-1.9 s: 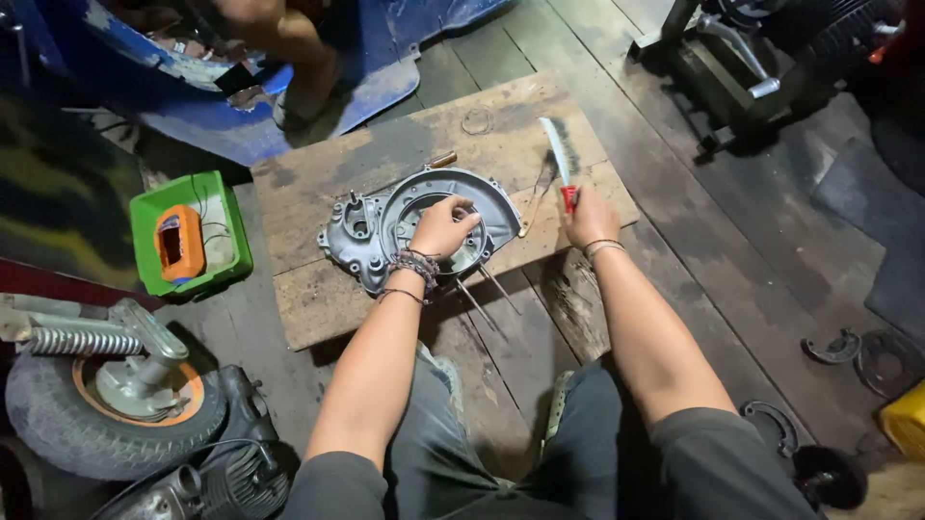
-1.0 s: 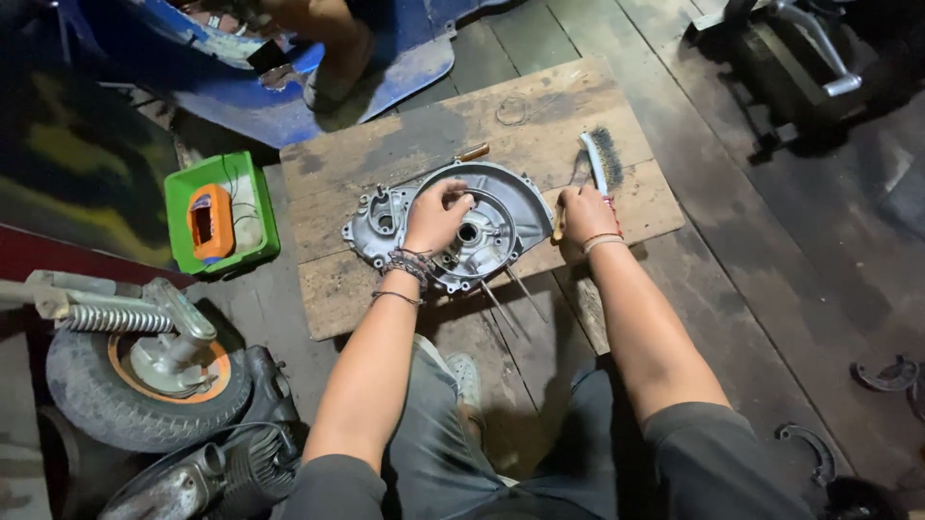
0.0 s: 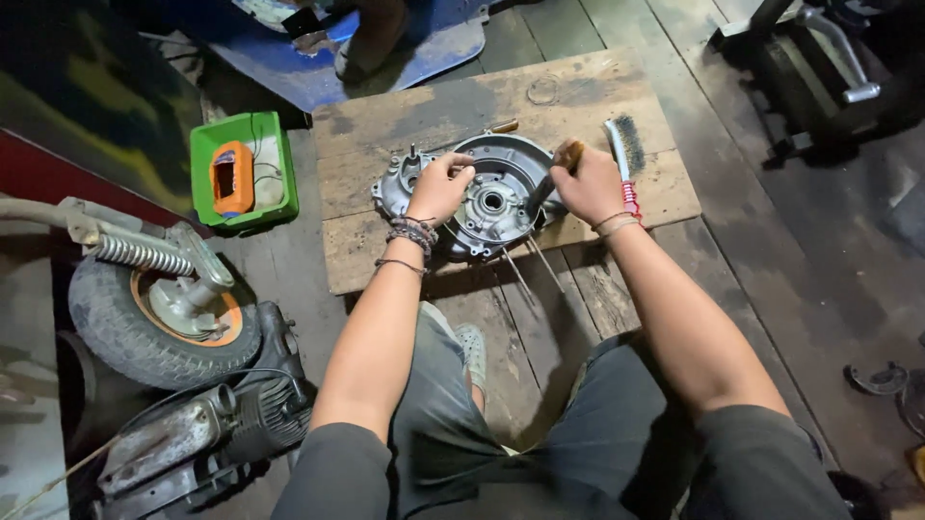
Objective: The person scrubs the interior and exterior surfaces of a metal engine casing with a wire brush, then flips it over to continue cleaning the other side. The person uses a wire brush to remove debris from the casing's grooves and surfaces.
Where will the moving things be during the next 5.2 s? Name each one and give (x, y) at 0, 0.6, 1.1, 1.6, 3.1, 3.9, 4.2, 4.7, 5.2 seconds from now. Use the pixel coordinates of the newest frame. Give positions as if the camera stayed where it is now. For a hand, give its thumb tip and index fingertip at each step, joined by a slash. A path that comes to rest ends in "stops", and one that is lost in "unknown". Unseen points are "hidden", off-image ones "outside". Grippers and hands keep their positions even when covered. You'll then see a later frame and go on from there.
paintbrush with wooden handle: (555, 173) (502, 187) (515, 162) (510, 146) (528, 180) (530, 185) (517, 185) (530, 147) (508, 157)
right hand: (555, 168)/(554, 164) (494, 188)/(497, 180) (512, 158)/(516, 156) (502, 159)/(505, 155) (519, 194)/(529, 188) (529, 179)/(526, 175) (510, 197)/(509, 188) (522, 149)/(520, 145) (501, 164)/(500, 158)

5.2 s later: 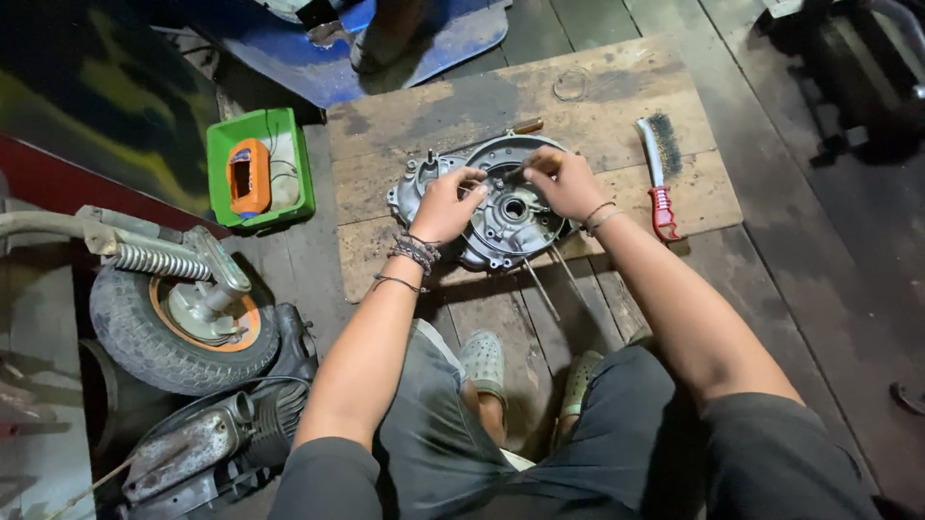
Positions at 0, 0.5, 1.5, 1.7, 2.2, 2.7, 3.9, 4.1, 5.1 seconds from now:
paintbrush with wooden handle: (532, 169) (548, 171) (537, 198) (551, 200) (535, 196) (544, 157) (527, 165) (548, 151) (553, 191)
left hand: (485, 188)/(487, 176) (486, 191)/(487, 178) (487, 187)/(490, 173) (481, 189)/(484, 177) (489, 186)/(493, 173) (481, 181)/(482, 168) (473, 180)/(475, 170) (483, 189)/(484, 176) (502, 222)/(505, 208)
right hand: (524, 174)/(523, 167) (545, 182)/(540, 173) (528, 199)/(529, 196) (557, 204)/(550, 200) (521, 205)/(520, 200) (532, 159)/(529, 154) (513, 179)/(507, 168) (536, 171)/(536, 163) (543, 198)/(546, 189)

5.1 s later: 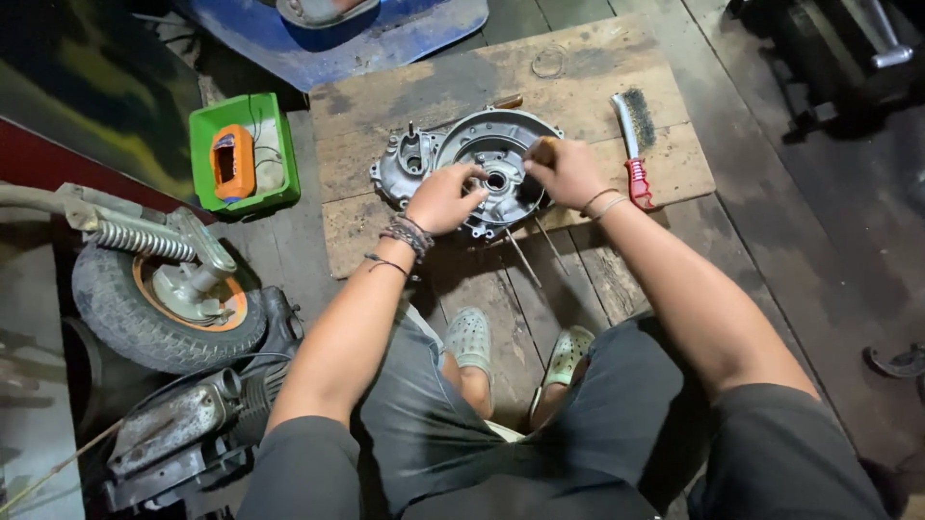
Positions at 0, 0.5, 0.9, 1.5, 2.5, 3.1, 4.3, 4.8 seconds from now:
paintbrush with wooden handle: (536, 162) (529, 172) (538, 175) (511, 179) (506, 150) (501, 150) (516, 172) (580, 148)
left hand: (487, 191)/(489, 178) (485, 172)/(483, 157) (490, 177)/(492, 162) (463, 154)/(468, 142) (447, 155)/(453, 144) (440, 153)/(445, 141) (455, 163)/(461, 150) (475, 175)/(480, 161)
right hand: (526, 169)/(530, 160) (514, 178)/(518, 170) (518, 185)/(525, 174) (492, 194)/(488, 187) (496, 161)/(492, 155) (494, 156)/(494, 153) (495, 189)/(494, 184) (567, 164)/(576, 158)

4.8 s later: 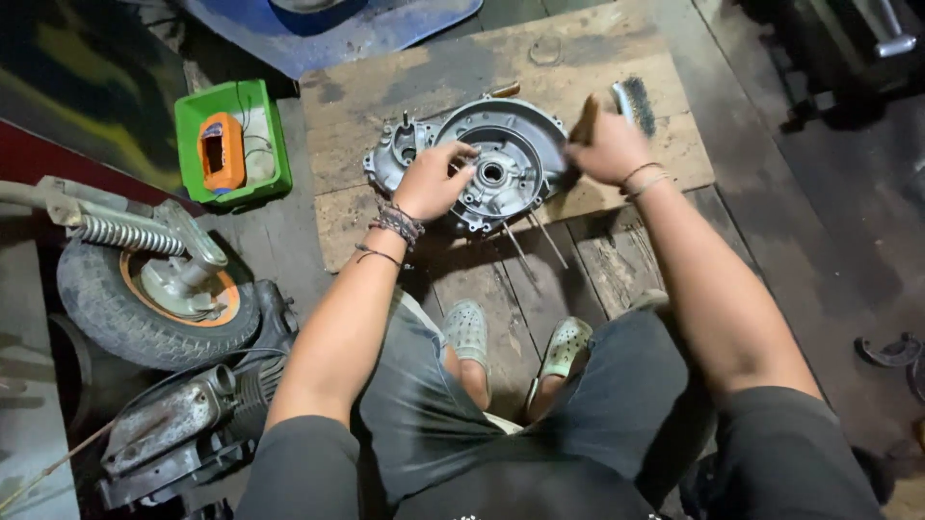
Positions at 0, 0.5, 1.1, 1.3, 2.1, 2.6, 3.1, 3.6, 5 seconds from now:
paintbrush with wooden handle: (580, 137) (579, 182) (557, 183) (553, 198) (570, 169) (585, 150) (581, 153) (568, 163) (573, 131)
left hand: (473, 166)/(477, 152) (516, 149)/(522, 137) (507, 160)/(515, 147) (506, 158)/(514, 143) (512, 172)/(515, 158) (508, 172)/(513, 159) (508, 174)/(512, 159) (489, 159)/(492, 141) (484, 152)/(487, 136)
right hand: (566, 154)/(575, 148) (559, 195)/(564, 192) (546, 201)/(552, 197) (541, 206)/(541, 200) (554, 179)/(554, 165) (565, 153)/(576, 150) (568, 165)/(568, 167) (552, 176)/(555, 170) (556, 139)/(562, 131)

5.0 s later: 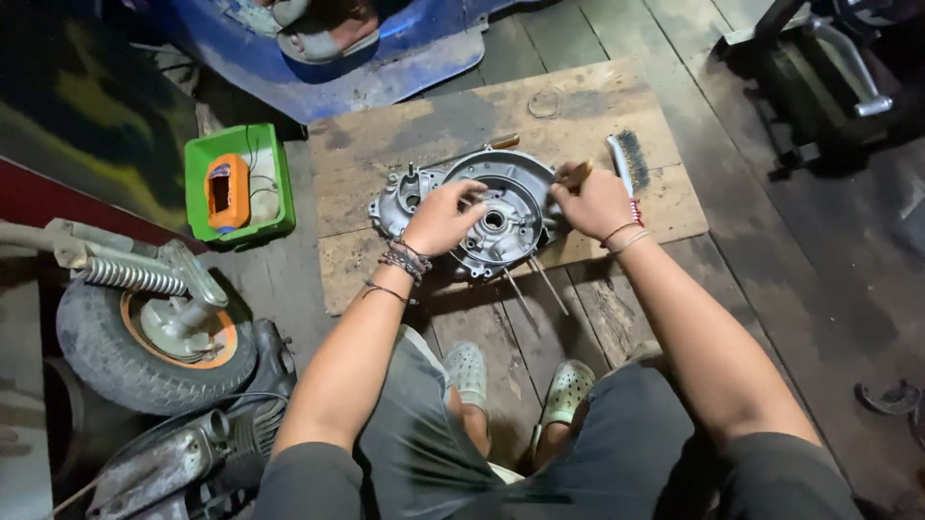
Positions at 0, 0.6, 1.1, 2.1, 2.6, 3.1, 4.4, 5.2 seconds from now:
paintbrush with wooden handle: (569, 182) (511, 160) (506, 178) (492, 159) (514, 208) (544, 220) (512, 230) (480, 187)
left hand: (485, 203)/(488, 187) (425, 181)/(420, 165) (445, 191)/(445, 177) (418, 181)/(413, 166) (425, 178)/(422, 163) (432, 184)/(430, 171) (437, 189)/(437, 176) (441, 202)/(442, 190)
right hand: (554, 190)/(559, 182) (495, 171)/(502, 170) (510, 193)/(509, 190) (481, 164)/(484, 160) (495, 230)/(489, 227) (532, 247)/(542, 243) (495, 252)/(484, 245) (473, 194)/(469, 191)

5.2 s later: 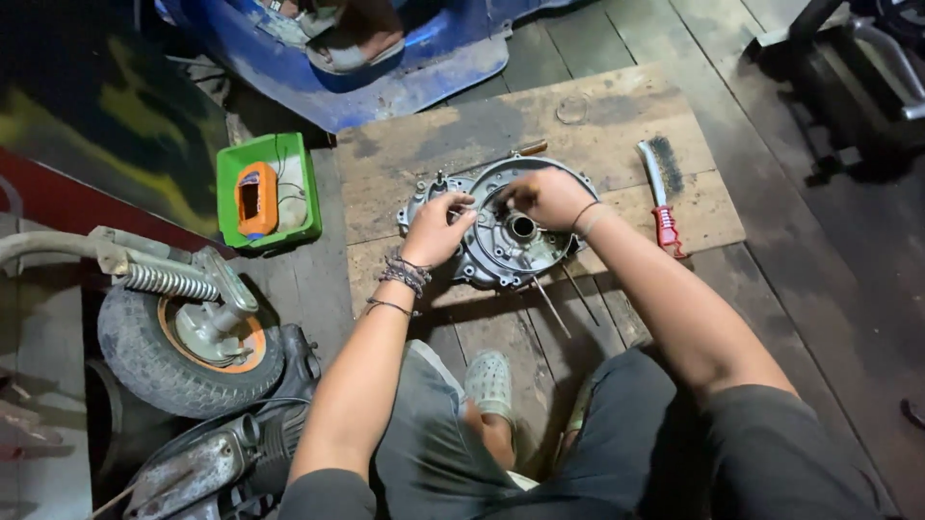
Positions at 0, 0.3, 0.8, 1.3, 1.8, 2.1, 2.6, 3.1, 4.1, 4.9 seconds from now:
paintbrush with wooden handle: (513, 196) (522, 176) (562, 171) (546, 238) (605, 167) (540, 163) (510, 229) (547, 170) (599, 169) (489, 171)
left hand: (475, 213)/(475, 200) (469, 209)/(467, 195) (472, 207)/(470, 194) (488, 215)/(488, 202) (490, 218)/(489, 202) (476, 209)/(473, 197) (444, 200)/(441, 188) (440, 192)/(442, 181) (405, 182)/(398, 167) (392, 193)/(389, 180)
right hand: (506, 204)/(502, 201) (514, 188)/(512, 183) (553, 187)/(563, 184) (540, 247)/(542, 243) (580, 170)/(584, 161) (539, 170)/(539, 161) (488, 252)/(485, 250) (524, 179)/(520, 174) (578, 171)/(577, 161) (471, 193)/(486, 203)

